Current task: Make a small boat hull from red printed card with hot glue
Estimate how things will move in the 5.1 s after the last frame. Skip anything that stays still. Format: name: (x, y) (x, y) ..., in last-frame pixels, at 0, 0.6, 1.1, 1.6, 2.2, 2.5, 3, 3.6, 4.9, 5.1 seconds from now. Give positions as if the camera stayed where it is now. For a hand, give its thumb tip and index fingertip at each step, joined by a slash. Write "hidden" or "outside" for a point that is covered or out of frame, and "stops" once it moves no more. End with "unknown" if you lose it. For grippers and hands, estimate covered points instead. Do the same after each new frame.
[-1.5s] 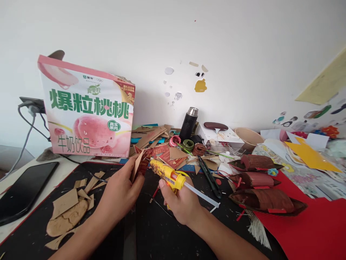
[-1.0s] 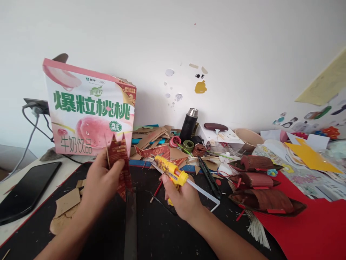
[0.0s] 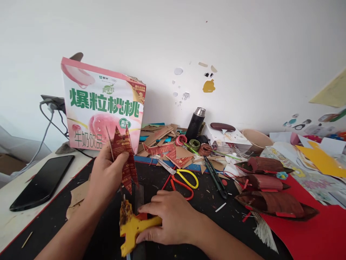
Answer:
red printed card boat hull: (123, 159) (150, 190) (159, 193) (162, 193) (165, 196) (165, 195) (167, 197) (165, 195) (165, 198) (165, 199)
left hand: (130, 149)/(128, 146) (159, 172)/(160, 155) (166, 171)/(164, 160) (169, 164)/(162, 170) (169, 165)/(163, 171) (170, 165)/(164, 172) (172, 165)/(164, 173) (169, 166)/(163, 171) (172, 167)/(167, 173) (171, 167)/(168, 173)
right hand: (132, 241)/(138, 215) (168, 170)/(167, 179) (170, 170)/(173, 179) (172, 169)/(173, 177) (172, 171)/(177, 179) stops

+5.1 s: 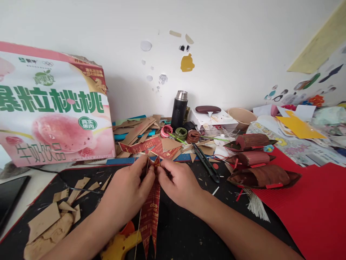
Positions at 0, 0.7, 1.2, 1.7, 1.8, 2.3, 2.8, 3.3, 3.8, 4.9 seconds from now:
red printed card boat hull: (150, 206) (147, 206) (141, 210) (138, 211) (138, 211) (143, 210) (141, 211) (142, 211) (141, 211) (142, 213)
left hand: (154, 167)/(151, 174) (153, 167)/(153, 172) (154, 170)/(149, 177) (152, 172)/(148, 179) (150, 171)/(149, 176) (150, 169)/(152, 166) (152, 170)/(152, 171) (155, 167)/(152, 173) (156, 169)/(151, 176) (156, 170)/(152, 177)

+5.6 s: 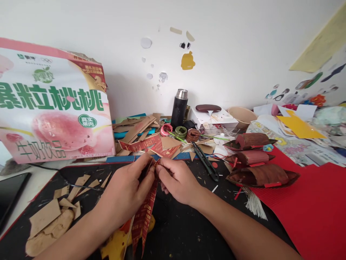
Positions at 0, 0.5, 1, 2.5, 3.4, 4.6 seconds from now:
red printed card boat hull: (144, 207) (142, 210) (143, 210) (143, 212) (141, 214) (140, 212)
right hand: (156, 168)/(162, 179) (156, 170)/(161, 180) (156, 169)/(163, 180) (156, 170)/(164, 181) (156, 172)/(164, 181) (154, 176)/(161, 181)

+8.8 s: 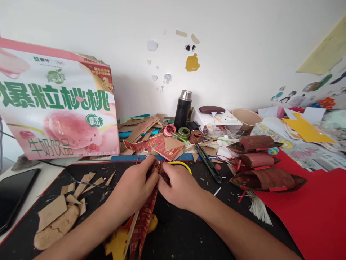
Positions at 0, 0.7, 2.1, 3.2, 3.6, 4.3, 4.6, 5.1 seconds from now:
red printed card boat hull: (144, 210) (144, 210) (143, 210) (145, 210) (145, 206) (145, 204) stops

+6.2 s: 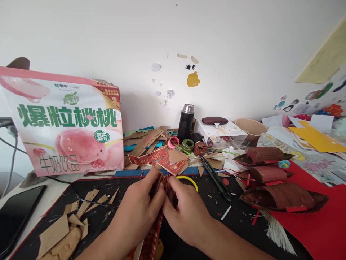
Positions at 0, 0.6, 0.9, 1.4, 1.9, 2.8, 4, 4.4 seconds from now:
red printed card boat hull: (154, 228) (154, 228) (156, 227) (157, 228) (155, 233) (152, 231) (165, 221) (166, 221)
left hand: (164, 183)/(165, 188) (165, 182)/(165, 190) (164, 185)/(164, 193) (164, 186)/(163, 197) (163, 186)/(161, 196) (166, 181)/(164, 186) (154, 161)/(161, 170) (162, 167)/(160, 170)
right hand: (164, 197)/(167, 199) (162, 197)/(161, 197) (162, 199)/(161, 198) (160, 201)/(161, 202) (160, 200)/(162, 202) (163, 194)/(167, 195) (163, 189)/(165, 193) (162, 190)/(166, 195)

